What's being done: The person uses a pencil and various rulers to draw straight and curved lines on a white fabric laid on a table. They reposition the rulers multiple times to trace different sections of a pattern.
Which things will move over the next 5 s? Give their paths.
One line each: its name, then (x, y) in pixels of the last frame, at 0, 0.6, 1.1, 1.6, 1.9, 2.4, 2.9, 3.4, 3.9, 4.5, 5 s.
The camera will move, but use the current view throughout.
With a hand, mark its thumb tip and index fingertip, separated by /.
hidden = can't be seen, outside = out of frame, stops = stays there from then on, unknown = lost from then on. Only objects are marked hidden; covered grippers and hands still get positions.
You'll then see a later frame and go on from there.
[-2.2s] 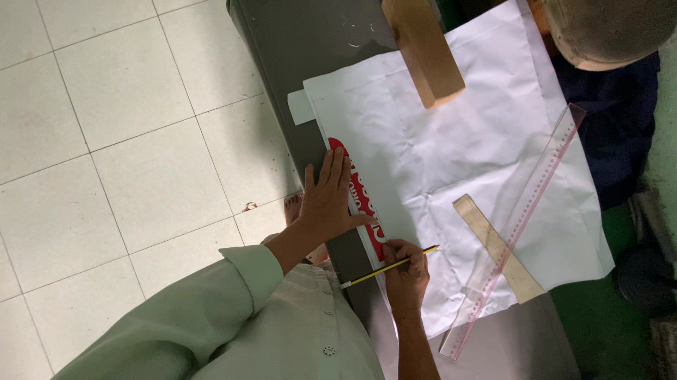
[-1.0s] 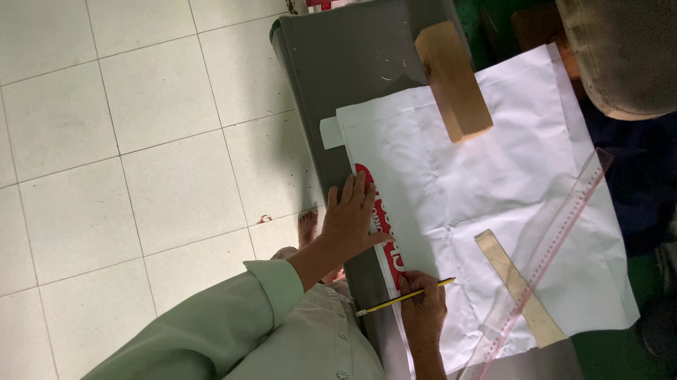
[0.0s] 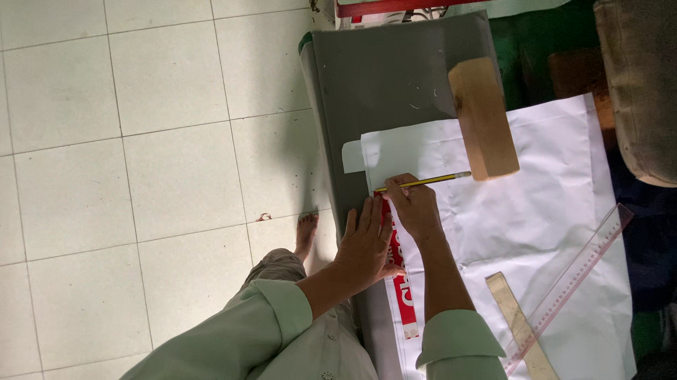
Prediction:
yellow and black pencil: (423, 182) (427, 194) (432, 208) (438, 244) (446, 307) (438, 367) (425, 355) (411, 315) (403, 279) (387, 243) (366, 239)
red Choco Pie cardboard template: (398, 264) (398, 265) (398, 266) (398, 267) (397, 267) (397, 266) (395, 264) (396, 260) (393, 246) (401, 273) (398, 263)
left hand: (402, 272)/(389, 216) (403, 273)/(390, 217) (403, 275)/(389, 217) (403, 275)/(390, 219) (404, 275)/(389, 219) (407, 275)/(388, 216) (407, 275)/(388, 217) (398, 250)/(389, 217) (390, 209)/(387, 211) (387, 203)/(388, 211) (396, 199)/(392, 209)
right hand: (388, 183)/(386, 185) (395, 191)/(393, 193) (400, 200)/(398, 201) (405, 232)/(404, 232) (417, 283)/(417, 281) (412, 333)/(410, 322) (404, 320)/(402, 310) (394, 280)/(396, 270) (389, 249)/(389, 240) (379, 215)/(382, 205) (375, 205)/(372, 198)

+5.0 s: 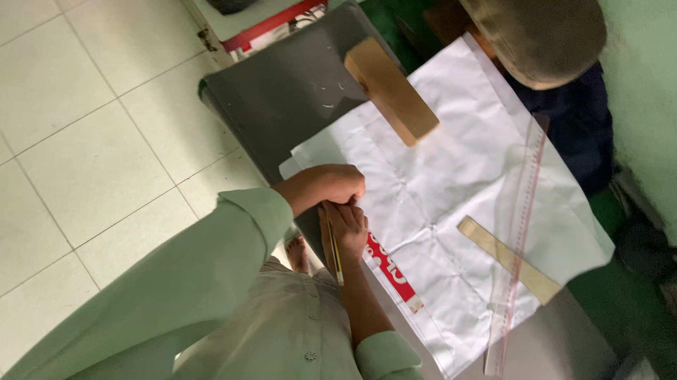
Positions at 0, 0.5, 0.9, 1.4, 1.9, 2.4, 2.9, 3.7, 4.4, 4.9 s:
yellow and black pencil: (333, 245) (386, 252) (371, 234) (377, 238) (397, 366) outside (511, 347) outside outside (428, 369)
red Choco Pie cardboard template: (376, 251) (374, 251) (382, 258) (387, 263) (374, 249) (406, 323) (549, 316) outside outside outside
beige curved cardboard template: (508, 260) (508, 260) (508, 260) (508, 260) (508, 260) (508, 260) (508, 260) (508, 261) (444, 308) (447, 312)
clear plastic ruler with pink markings: (517, 245) (517, 245) (517, 245) (517, 245) (517, 245) (517, 245) (526, 243) (558, 353) (571, 351) (571, 351)
left hand: (349, 195)/(349, 206) (335, 225)/(339, 219) (332, 228)/(341, 218) (335, 230)/(337, 217) (346, 230)/(354, 215) (366, 288)/(370, 288) (421, 254)/(446, 224) (474, 249)/(477, 236) (430, 274)/(431, 272) (429, 275)/(430, 274)
right hand: (328, 210)/(322, 205) (364, 219)/(363, 212) (349, 209)/(350, 202) (361, 209)/(359, 201) (387, 324)/(385, 314) (417, 364)/(440, 364) (504, 321)/(530, 336) outside outside (439, 354)/(445, 360)

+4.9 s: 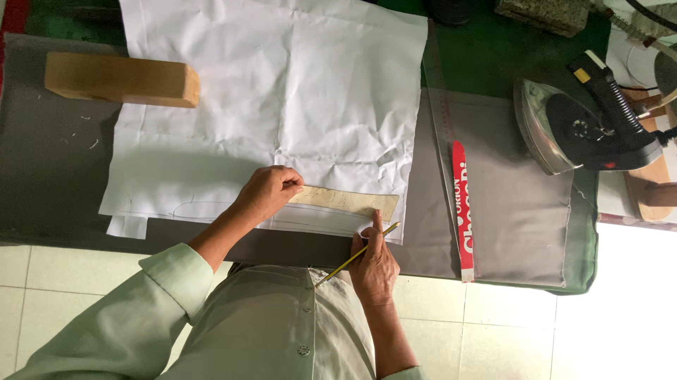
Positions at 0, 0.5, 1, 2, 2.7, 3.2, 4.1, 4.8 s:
yellow and black pencil: (358, 254) (359, 252) (361, 255) (364, 255) (364, 253) (363, 253) (363, 253) (426, 272)
left hand: (298, 189)/(299, 188) (325, 202)/(330, 199) (351, 228)/(359, 211) (330, 241)/(329, 206) (279, 222)/(284, 197) (338, 228)/(342, 208) (344, 237)/(342, 206) (384, 212)/(375, 219)
right hand: (357, 236)/(364, 236) (361, 235)/(367, 234) (363, 238)/(368, 236) (366, 240)/(376, 220) (366, 242)/(379, 217) (366, 240)/(368, 236) (367, 239)/(379, 215) (419, 241)/(414, 221)

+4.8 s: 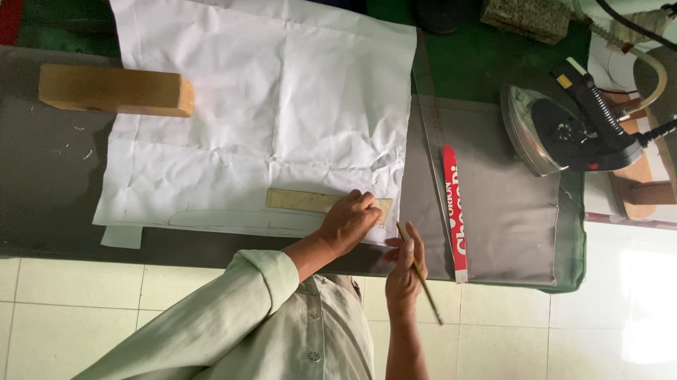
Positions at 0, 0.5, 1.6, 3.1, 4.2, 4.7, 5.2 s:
yellow and black pencil: (420, 274) (417, 254) (402, 259) (438, 195) (409, 189) (401, 197) (307, 177)
left hand: (377, 216)/(369, 223) (381, 223)/(385, 214) (382, 222)/(390, 209) (383, 224)/(385, 214) (375, 243)/(383, 214) (330, 242)/(332, 214) (329, 249)/(327, 215)
right hand: (412, 244)/(407, 225) (402, 227)/(399, 220) (393, 231)/(394, 222) (404, 191)/(402, 192) (371, 191)/(371, 192) (367, 195)/(367, 194) (278, 184)/(278, 181)

